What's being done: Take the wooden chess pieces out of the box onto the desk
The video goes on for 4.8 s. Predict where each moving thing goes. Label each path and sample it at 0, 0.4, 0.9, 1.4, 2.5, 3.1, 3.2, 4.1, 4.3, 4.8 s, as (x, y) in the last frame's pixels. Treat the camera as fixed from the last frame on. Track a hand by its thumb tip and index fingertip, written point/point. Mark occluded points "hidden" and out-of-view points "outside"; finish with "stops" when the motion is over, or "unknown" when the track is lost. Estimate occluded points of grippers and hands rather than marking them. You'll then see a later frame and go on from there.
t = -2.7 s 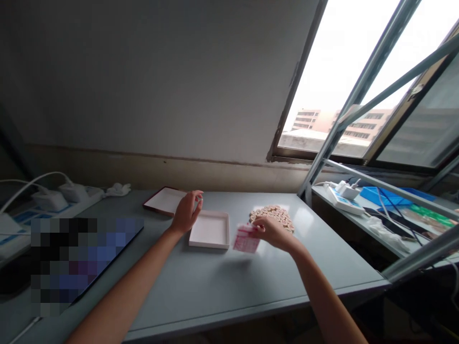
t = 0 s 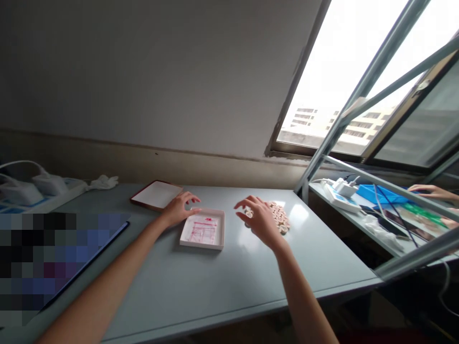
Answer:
white square chess box: (203, 231) (203, 230) (206, 237) (208, 239) stops
round wooden chess piece: hidden (278, 244) (200, 224) stops
round wooden chess piece: hidden hidden hidden (255, 230) (209, 222) stops
round wooden chess piece: hidden hidden hidden hidden hidden (245, 226) (242, 225) (219, 223) stops
round wooden chess piece: hidden hidden hidden hidden hidden hidden hidden hidden (246, 221) (226, 224)
left hand: (199, 209)/(198, 204) (198, 209)/(195, 210) (200, 207)/(197, 213) (206, 220)/(204, 214) (204, 218)/(202, 215) stops
right hand: (237, 215)/(235, 212) (279, 246)/(281, 245) (203, 227)/(201, 223) (249, 224)/(248, 220) (211, 223)/(209, 221) (245, 226)/(245, 223) (239, 225)/(239, 221) (246, 218)/(245, 213) (249, 219)/(248, 216) (226, 225)/(227, 221)

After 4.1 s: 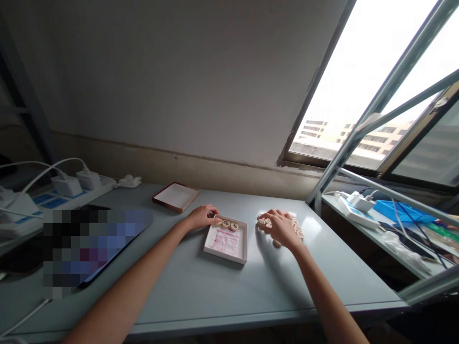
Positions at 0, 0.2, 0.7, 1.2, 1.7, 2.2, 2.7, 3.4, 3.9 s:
round wooden chess piece: hidden (259, 227) (241, 227) (241, 227) (241, 227) (241, 227) (241, 227) (241, 227) hidden
round wooden chess piece: hidden hidden hidden hidden (281, 246) (216, 227) stops
round wooden chess piece: hidden hidden hidden hidden hidden hidden hidden (256, 230) (225, 232)
left hand: (219, 219)/(218, 218) (218, 219)/(218, 218) (218, 219)/(218, 218) (219, 219)/(217, 217) (219, 217)/(217, 218) (218, 217)/(217, 219) (221, 229)/(219, 219) (220, 221)/(219, 220) (220, 225)/(219, 219)
right hand: (259, 223)/(258, 219) (262, 225)/(261, 222) (241, 228)/(242, 224) (246, 224)/(245, 227) (279, 247)/(276, 245) (217, 233)/(215, 231) (260, 221)/(261, 219) (256, 231)/(257, 230) (224, 234)/(225, 229)

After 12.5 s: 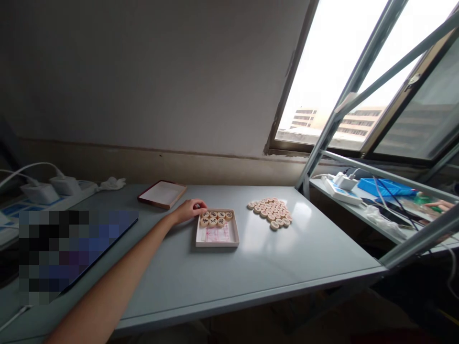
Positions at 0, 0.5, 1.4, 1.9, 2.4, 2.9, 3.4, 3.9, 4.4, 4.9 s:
left hand: (206, 210)/(206, 211) (206, 209)/(206, 211) (206, 210)/(206, 211) (205, 211)/(206, 211) (140, 192)/(141, 192) (67, 232)/(45, 219) (70, 230)/(51, 222) (91, 218)/(75, 205) unknown

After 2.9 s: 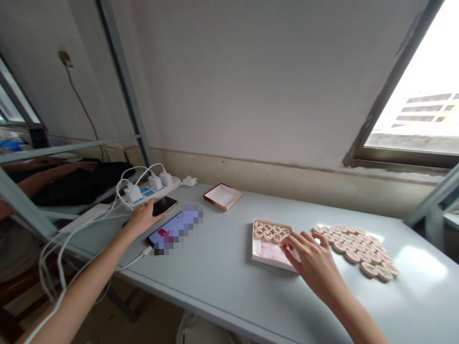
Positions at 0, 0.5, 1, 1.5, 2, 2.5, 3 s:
left hand: (166, 211)/(157, 199) (168, 210)/(160, 202) (178, 204)/(171, 193) unknown

